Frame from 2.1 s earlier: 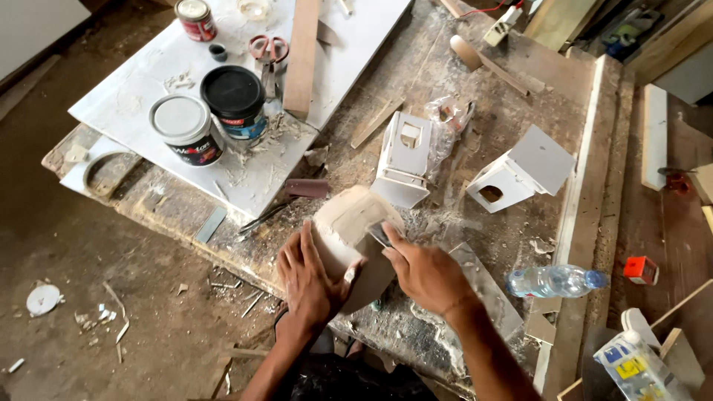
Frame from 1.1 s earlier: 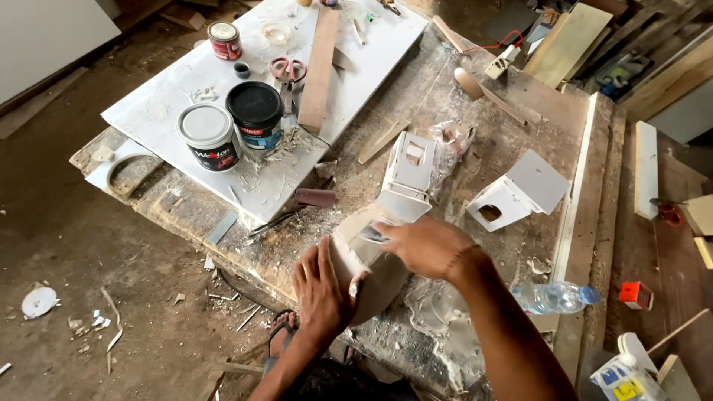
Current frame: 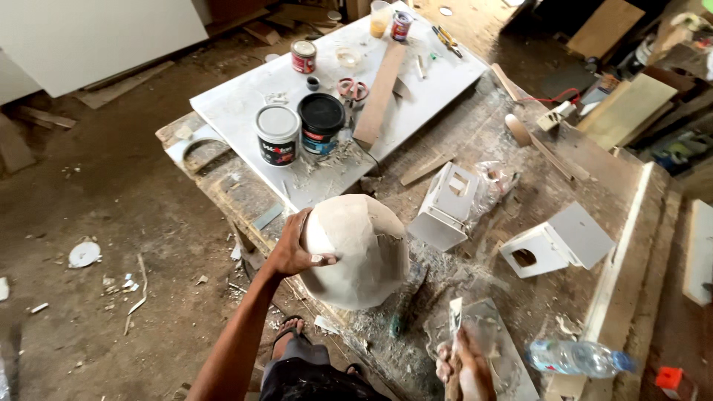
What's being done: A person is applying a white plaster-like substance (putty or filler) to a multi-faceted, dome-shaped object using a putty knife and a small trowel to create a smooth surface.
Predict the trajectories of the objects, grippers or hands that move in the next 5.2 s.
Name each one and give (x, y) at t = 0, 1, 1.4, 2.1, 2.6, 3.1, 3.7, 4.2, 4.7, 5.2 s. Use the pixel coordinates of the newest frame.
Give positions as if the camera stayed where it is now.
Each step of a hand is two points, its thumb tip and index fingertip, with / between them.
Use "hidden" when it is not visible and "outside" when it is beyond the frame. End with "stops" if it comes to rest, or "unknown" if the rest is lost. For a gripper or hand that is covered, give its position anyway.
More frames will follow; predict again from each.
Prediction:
white faceted dome: (354, 252) (360, 261) (383, 276) (385, 274) (370, 264) (374, 266) (385, 289) (392, 281) (387, 291) (353, 252)
putty knife with wooden handle: (455, 332) (409, 312) (445, 266) (450, 264) (459, 277) (432, 289) (454, 248) (441, 254) (446, 261) (472, 319)
left hand: (336, 265)/(313, 210) (351, 287)/(314, 225) (361, 313)/(343, 236) (366, 315)/(345, 234) (356, 297)/(325, 228) (362, 303)/(332, 232) (361, 338)/(344, 255) (372, 325)/(352, 245) (366, 333)/(350, 254) (332, 266)/(309, 210)
right hand: (458, 334)/(450, 326) (414, 323)/(410, 295) (460, 293)/(438, 261) (471, 292)/(447, 265) (472, 306)/(446, 268) (429, 304)/(425, 305) (470, 254)/(460, 260) (464, 259)/(460, 266) (466, 268)/(465, 275) (466, 333)/(466, 319)

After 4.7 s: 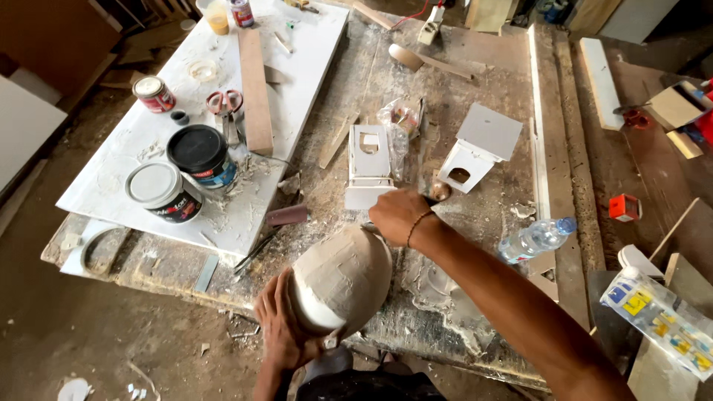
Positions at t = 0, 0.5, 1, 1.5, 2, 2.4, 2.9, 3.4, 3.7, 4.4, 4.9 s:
white faceted dome: (340, 281) (292, 263) (280, 255) stops
putty knife with wooden handle: (374, 226) (426, 262) (449, 318) (445, 303) (393, 274) (422, 282) (424, 283) (421, 292) (390, 294) (425, 250) (392, 269)
scraper with dark green handle: (377, 280) (377, 280) (377, 280) (369, 283) (382, 287) (362, 267) (365, 285) (371, 280) (385, 269) (369, 291) (373, 265)
left hand: (339, 330)/(283, 271) (273, 292)/(227, 249) (267, 282)/(228, 275) (380, 306)/(376, 294) (381, 307)/(377, 289) (359, 291)/(357, 274) (361, 311)/(358, 292) (377, 296)/(373, 294) (386, 302)/(383, 275) (373, 317)/(371, 290) (367, 300)/(372, 264)
right hand: (394, 222)/(397, 229) (425, 278)/(422, 264) (456, 311)/(437, 310) (452, 292)/(435, 298) (391, 288)/(386, 273) (428, 282)/(416, 276) (428, 286)/(419, 272) (424, 299)/(420, 279) (402, 307)/(401, 281) (425, 249)/(415, 246) (397, 275)/(389, 260)

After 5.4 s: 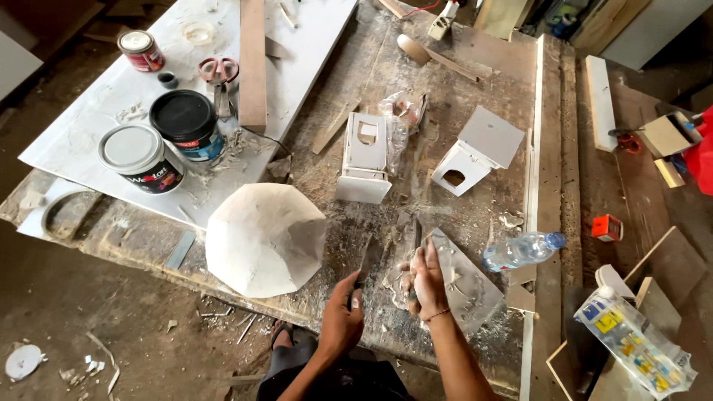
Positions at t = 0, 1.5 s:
putty knife with wooden handle: (418, 256) (404, 273)
scraper with dark green handle: (360, 273) (382, 253)
left hand: (359, 291)/(360, 272) (376, 282)/(372, 262)
right hand: (421, 251)/(414, 241) (412, 290)/(412, 260)

